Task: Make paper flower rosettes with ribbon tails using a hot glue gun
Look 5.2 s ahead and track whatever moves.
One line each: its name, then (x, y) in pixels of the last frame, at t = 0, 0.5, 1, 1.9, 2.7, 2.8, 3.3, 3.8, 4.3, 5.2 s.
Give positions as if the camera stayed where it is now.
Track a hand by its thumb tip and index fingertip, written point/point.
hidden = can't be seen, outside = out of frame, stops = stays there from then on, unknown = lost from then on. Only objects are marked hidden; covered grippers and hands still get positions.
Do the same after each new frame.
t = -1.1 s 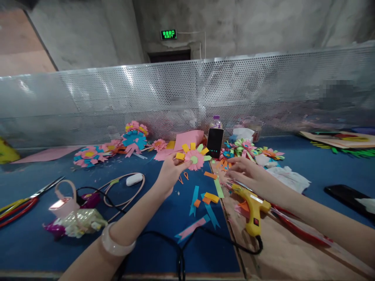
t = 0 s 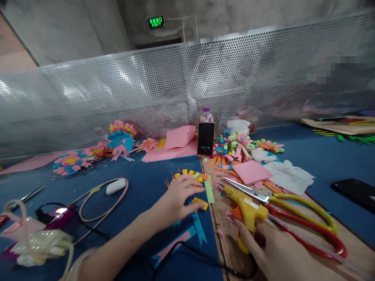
yellow paper loop: (200, 204) (204, 199) (223, 215) (207, 212) (206, 228) (206, 228) (208, 228) (209, 235) (210, 244) (215, 218)
left hand: (205, 207)/(207, 193) (207, 205)/(211, 198) (207, 204)/(212, 195) (209, 203)/(218, 203) (204, 235)/(221, 218) (204, 235)/(220, 217) (205, 237)/(219, 220) (204, 253)/(218, 225) (203, 273)/(225, 212) (202, 231)/(211, 200)
right hand: (246, 237)/(240, 227) (258, 230)/(250, 227) (253, 232)/(245, 221) (217, 213)/(211, 207) (224, 236)/(211, 232) (224, 236)/(211, 225) (223, 226)/(213, 214) (225, 237)/(216, 227) (225, 241)/(216, 241) (227, 220)/(221, 218)

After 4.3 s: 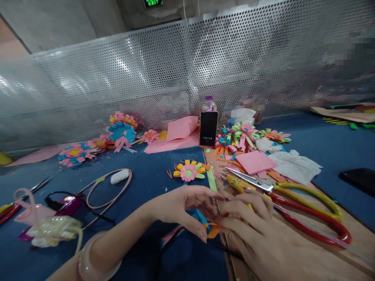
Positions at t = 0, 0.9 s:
yellow paper loop: (212, 230) (217, 206)
left hand: (205, 257)/(227, 200) (204, 219)/(213, 189)
right hand: (228, 228)/(217, 228) (230, 208)/(223, 206)

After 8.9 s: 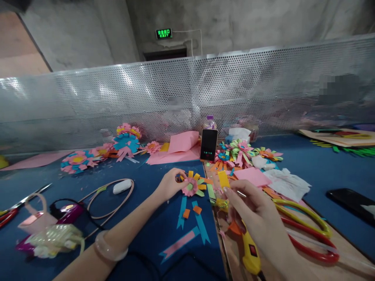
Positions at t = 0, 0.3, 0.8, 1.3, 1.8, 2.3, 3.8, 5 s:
pink paper flower with yellow and green petals: (190, 186) (190, 182) (184, 177) (190, 174) (194, 179) (196, 181) (197, 182) (189, 209)
yellow paper loop: (223, 179) (222, 181) (214, 185) (211, 190) (210, 193) (210, 195) (215, 191) (216, 222)
left hand: (188, 180)/(187, 180) (189, 177)/(185, 176) (183, 170)/(181, 164) (183, 170)/(179, 169) (188, 173)/(186, 167) (190, 175)/(187, 167) (192, 177)/(185, 165) (184, 203)/(173, 185)
right hand: (226, 191)/(227, 195) (225, 192)/(225, 193) (220, 195)/(220, 194) (219, 196)/(219, 201) (218, 197)/(218, 202) (219, 198)/(218, 202) (221, 192)/(220, 191) (215, 233)/(204, 211)

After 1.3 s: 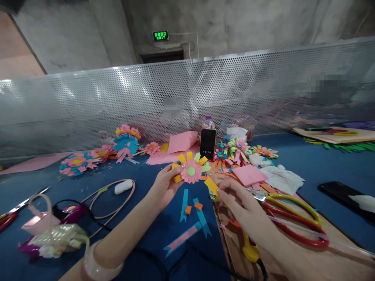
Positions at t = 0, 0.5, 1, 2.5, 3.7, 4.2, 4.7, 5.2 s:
pink paper flower with yellow and green petals: (191, 171) (195, 175) (198, 177) (199, 177) (193, 200) (195, 203) (199, 201) (201, 210)
yellow paper loop: (212, 186) (210, 189) (211, 190) (215, 187) (217, 213) (216, 220) (223, 211) (229, 226)
left hand: (185, 168)/(181, 167) (190, 170)/(187, 165) (191, 172)/(188, 165) (194, 173)/(187, 163) (187, 196)/(177, 180) (187, 196)/(176, 183) (189, 200)/(178, 184) (190, 208)/(180, 191)
right hand: (219, 190)/(220, 196) (218, 192)/(218, 197) (219, 193)/(218, 196) (221, 187)/(220, 186) (217, 223)/(206, 203) (215, 222)/(203, 210) (216, 214)/(209, 202) (219, 220)/(215, 215)

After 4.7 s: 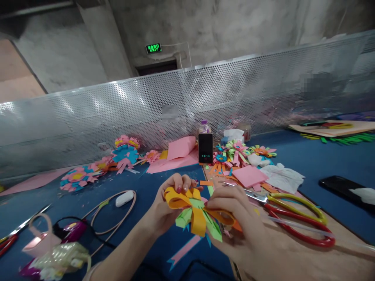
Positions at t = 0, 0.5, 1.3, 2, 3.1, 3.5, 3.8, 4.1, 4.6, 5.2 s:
pink paper flower with yellow and green petals: (196, 209) (198, 219) (198, 221) (203, 184) (192, 182) (196, 187) (198, 189) (201, 191) (201, 189) (198, 187)
yellow paper loop: (221, 217) (228, 233) (229, 234) (227, 179) (209, 186) hidden hidden hidden hidden hidden
left hand: (187, 208)/(177, 193) (188, 217)/(178, 200) (187, 217)/(177, 204) (192, 196)/(193, 179) (185, 186)/(185, 180) (190, 190)/(191, 178) (191, 192)/(193, 180) (196, 194)/(197, 181) (199, 195)/(190, 169) (197, 189)/(194, 173)
right hand: (216, 221)/(207, 209) (218, 227)/(213, 222) (220, 226)/(216, 224) (212, 184)/(215, 186) (213, 174)/(207, 181) (203, 188)/(202, 190) (203, 190)/(204, 190) (205, 193)/(205, 197) (205, 194)/(203, 193) (207, 185)/(205, 188)

